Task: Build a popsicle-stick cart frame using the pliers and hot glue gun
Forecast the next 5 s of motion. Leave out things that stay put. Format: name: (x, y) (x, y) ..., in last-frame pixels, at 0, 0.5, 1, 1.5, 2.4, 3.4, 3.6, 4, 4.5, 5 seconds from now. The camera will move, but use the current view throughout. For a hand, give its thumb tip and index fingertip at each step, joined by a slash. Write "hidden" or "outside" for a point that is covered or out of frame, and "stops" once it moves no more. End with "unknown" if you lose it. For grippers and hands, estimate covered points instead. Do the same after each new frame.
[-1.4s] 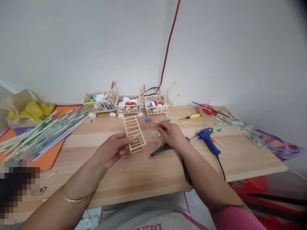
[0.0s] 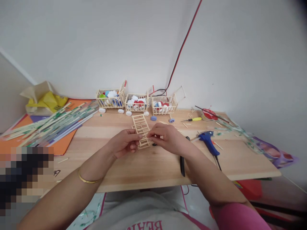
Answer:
ladder-like wooden stick cart frame: (141, 131) (142, 131) (141, 129) (143, 123) stops
black cutting pliers: (181, 160) (181, 160) (181, 160) (181, 160) (181, 160) (181, 160) (179, 142) (178, 134) (166, 120) (183, 136)
short wooden stick: (145, 136) (146, 133) (161, 132) (163, 151) (162, 142) (146, 121) (142, 118) (140, 117) (153, 117) (174, 133)
left hand: (145, 137)/(142, 138) (144, 138)/(141, 138) (138, 130)/(133, 135) (168, 160)/(168, 162) (169, 148)/(165, 147) (151, 128)/(150, 131) (146, 123)/(146, 127) (145, 123)/(144, 125) (160, 125)/(158, 129) (182, 141)/(180, 145)
right hand: (151, 138)/(148, 140) (152, 133)/(150, 134) (170, 131)/(166, 132) (168, 153)/(165, 157) (164, 152)/(162, 138) (171, 139)/(174, 133) (178, 151)/(187, 155) (192, 147)/(191, 146) (174, 139)/(171, 140) (176, 168)/(160, 148)

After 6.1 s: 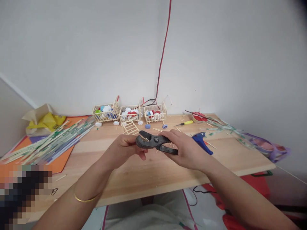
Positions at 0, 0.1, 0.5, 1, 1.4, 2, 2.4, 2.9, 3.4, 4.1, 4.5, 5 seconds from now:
black cutting pliers: (154, 141) (154, 142) (154, 144) (158, 148) (160, 146) (164, 137) (175, 137) stops
short wooden stick: hidden hidden hidden (152, 149) (152, 146) (145, 138) (147, 146) (148, 136) (138, 132) (139, 133) (136, 135) (136, 136)
left hand: (146, 150)/(148, 151) (146, 150)/(148, 152) (148, 151)/(149, 153) (153, 150)/(151, 158) (156, 147)/(156, 153) (147, 145)/(149, 142) (147, 151)/(148, 149) (126, 130)/(126, 133) (135, 143)/(130, 137) (127, 136)/(126, 135) (130, 137)/(128, 140) (135, 137)/(130, 144)
right hand: (166, 151)/(159, 137) (167, 151)/(160, 138) (165, 153)/(162, 144) (163, 160)/(166, 155) (164, 160)/(169, 162) (165, 143)/(167, 132) (151, 146)/(150, 148) (154, 135)/(153, 137) (144, 132)/(141, 133) (145, 133)/(142, 134) (141, 135)/(138, 137) (142, 135)/(138, 134)

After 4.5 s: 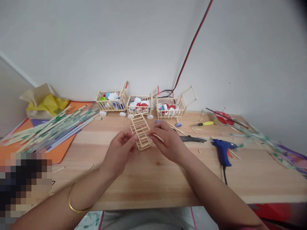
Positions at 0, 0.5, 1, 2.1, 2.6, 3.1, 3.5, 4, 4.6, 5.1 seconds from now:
blue hot glue gun: (223, 148) (223, 148) (223, 148) (223, 148) (223, 148) (223, 148) (223, 148) (226, 147) (248, 140) (183, 130)
clear plastic wrapper with green print: (241, 146) (241, 146) (241, 146) (241, 146) (241, 146) (241, 146) (241, 146) (241, 146) (224, 123) (155, 121)
left hand: (138, 136)/(135, 140) (143, 137)/(137, 145) (143, 138)/(137, 145) (145, 138)/(143, 144) (144, 136)/(141, 142) (144, 137)/(141, 143) (143, 137)/(139, 143) (145, 138)/(141, 143) (144, 138)/(140, 143) (143, 137)/(140, 139)
right hand: (152, 136)/(147, 137) (152, 135)/(148, 132) (150, 134)/(154, 142) (151, 136)/(153, 142) (149, 133)/(151, 140) (149, 133)/(151, 141) (158, 126)/(161, 135) (216, 147)/(229, 150) (231, 146)/(228, 145) (174, 137)/(177, 143)

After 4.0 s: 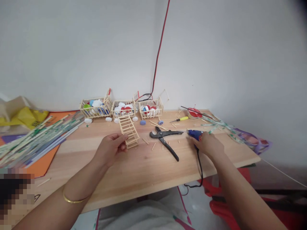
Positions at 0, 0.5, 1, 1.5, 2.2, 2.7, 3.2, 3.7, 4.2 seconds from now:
blue hot glue gun: (197, 135) (207, 126) (160, 125) (160, 128) (158, 122) (149, 124) (159, 129) (172, 126) (163, 130)
clear plastic wrapper with green print: (211, 132) (193, 116) (138, 121) (141, 130) (140, 120) (129, 119) (131, 124) hidden hidden
left hand: (130, 135)/(127, 141) (129, 136)/(127, 141) (128, 135)/(127, 138) (127, 135)/(126, 139) (129, 137)/(130, 135) (127, 135)/(130, 136) (128, 129)/(126, 118) unknown
right hand: (190, 136)/(200, 137) (197, 132)/(196, 132) (153, 131)/(157, 137) (156, 137)/(157, 140) (153, 128)/(151, 128) (141, 130)/(139, 129) (151, 138)/(146, 137) (162, 132)/(158, 131) (155, 136)/(151, 137)

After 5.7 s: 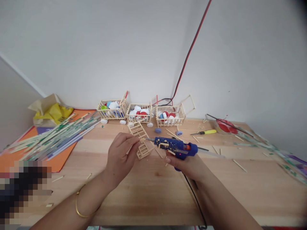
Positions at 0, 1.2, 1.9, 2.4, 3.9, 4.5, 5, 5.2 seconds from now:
blue hot glue gun: (177, 148) (175, 148) (172, 154) (171, 155) hidden hidden (213, 155) (213, 155)
short wooden stick: (142, 141) (143, 142) (131, 138) (136, 145) (129, 140) (139, 153) (139, 156) (140, 159)
left hand: (137, 144)/(141, 142) (138, 145)/(143, 142) (132, 137)/(132, 139) (135, 139)/(134, 143) (132, 141)/(130, 146) (141, 152)/(138, 156) (139, 153)/(137, 158) (141, 158)/(138, 163)
right hand: (164, 159)/(168, 156) (162, 157)/(162, 150) (159, 165)/(163, 161) (157, 165)/(159, 160) unknown

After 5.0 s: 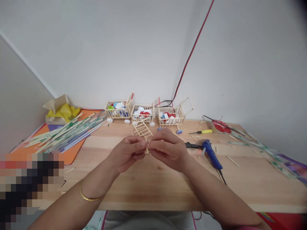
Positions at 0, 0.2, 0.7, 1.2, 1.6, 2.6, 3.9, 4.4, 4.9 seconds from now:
short wooden stick: (147, 146) (148, 148) (156, 138) (147, 139) (146, 139) (146, 139) hidden hidden hidden
left hand: (147, 143)/(145, 148) (149, 146)/(145, 152) (141, 133)/(136, 138) (146, 142)/(145, 145) (147, 144)/(143, 148) (148, 144)/(145, 146) (147, 139)/(149, 141) (147, 140)/(148, 140) (145, 143)/(146, 140)
right hand: (152, 150)/(148, 149) (150, 153)/(149, 155) (159, 138)/(156, 138) (150, 140)/(148, 140) (149, 141)/(149, 142) (150, 139)/(149, 140) (155, 138)/(152, 140) (154, 137)/(153, 141) (154, 138)/(159, 141)

